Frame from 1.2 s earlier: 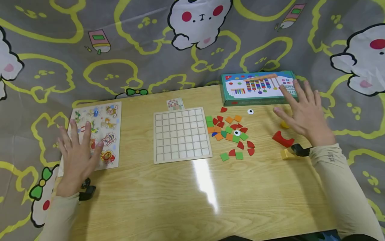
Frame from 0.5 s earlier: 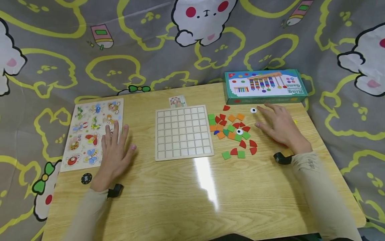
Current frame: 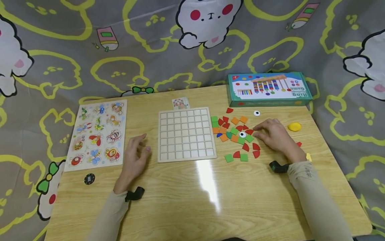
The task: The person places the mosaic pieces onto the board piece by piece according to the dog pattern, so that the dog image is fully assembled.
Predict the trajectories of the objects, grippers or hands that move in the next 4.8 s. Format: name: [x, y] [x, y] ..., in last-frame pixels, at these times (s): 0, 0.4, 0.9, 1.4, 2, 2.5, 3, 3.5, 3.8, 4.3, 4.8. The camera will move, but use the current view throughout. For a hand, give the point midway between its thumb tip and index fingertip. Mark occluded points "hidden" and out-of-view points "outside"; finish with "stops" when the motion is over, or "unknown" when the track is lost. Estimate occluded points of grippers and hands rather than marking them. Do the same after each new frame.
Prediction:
red quarter-circle tile: [249, 132] [249, 132] [248, 132] [247, 130] [246, 131] [246, 131] [247, 125] [225, 116] [206, 112] [185, 115] [177, 116]
left hand: [154, 141] [165, 146] [169, 149] [169, 149] [169, 149] [169, 148] [169, 149] [171, 149] [173, 151] stops
right hand: [259, 131] [258, 132] [257, 132] [254, 131] [255, 131] [252, 132] [252, 125] [230, 115] [212, 113] [192, 116] [183, 116]

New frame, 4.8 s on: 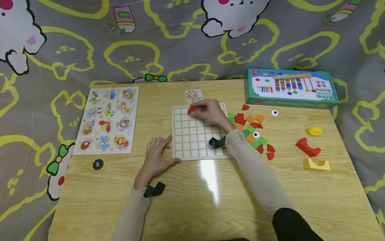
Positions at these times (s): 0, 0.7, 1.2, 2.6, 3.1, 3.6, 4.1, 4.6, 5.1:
right hand: [197, 110] [191, 111] [192, 111] [190, 110] [192, 110] [240, 108] [269, 116] [268, 119] [267, 112]

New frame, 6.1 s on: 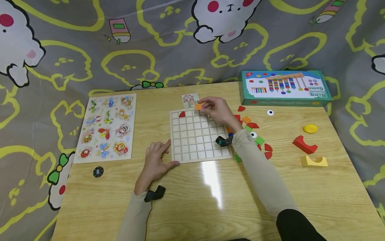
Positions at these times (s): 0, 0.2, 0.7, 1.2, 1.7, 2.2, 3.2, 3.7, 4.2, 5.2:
orange square tile: [199, 106] [193, 108] [189, 113] stops
red quarter-circle tile: [251, 125] [251, 125] [251, 125] [251, 125] [251, 125] [251, 125] [251, 125] [252, 125] [252, 115] [208, 106]
right hand: [205, 107] [200, 108] [196, 113] [196, 113] [195, 113] [201, 109] [257, 123] [258, 126] [258, 116] [213, 107]

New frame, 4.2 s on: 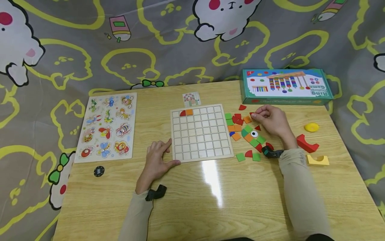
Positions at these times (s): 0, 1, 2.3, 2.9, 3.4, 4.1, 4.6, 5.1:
red quarter-circle tile: [253, 114] [209, 105] [196, 111] stops
right hand: [259, 115] [214, 106] [202, 111] [203, 110] [232, 108] [240, 119] [240, 120] [242, 115]

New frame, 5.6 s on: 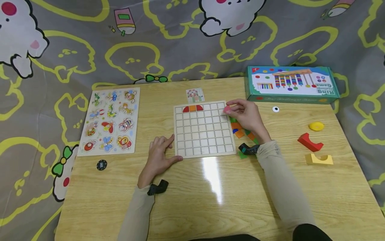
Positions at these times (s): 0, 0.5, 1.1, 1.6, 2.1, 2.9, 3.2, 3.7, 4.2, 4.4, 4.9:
red quarter-circle tile: [227, 109] [197, 110] [180, 115] stops
green square tile: [232, 113] [232, 113] [232, 113] [232, 113] [232, 113] [232, 113] [232, 113] [232, 113] [233, 113] [233, 113] [222, 106]
right hand: [232, 109] [205, 110] [187, 115] [185, 115] [185, 115] [193, 113] [217, 108] [239, 112] [240, 114] [240, 113] [229, 104]

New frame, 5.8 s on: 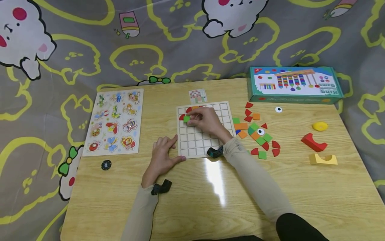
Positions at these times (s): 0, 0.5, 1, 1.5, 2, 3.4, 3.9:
red quarter-circle tile: [248, 112] [248, 112] [248, 112] [248, 112] [248, 112] [246, 111] [232, 108]
right hand: [194, 119] [189, 124] [190, 123] [189, 123] [211, 115] [251, 113] [237, 108]

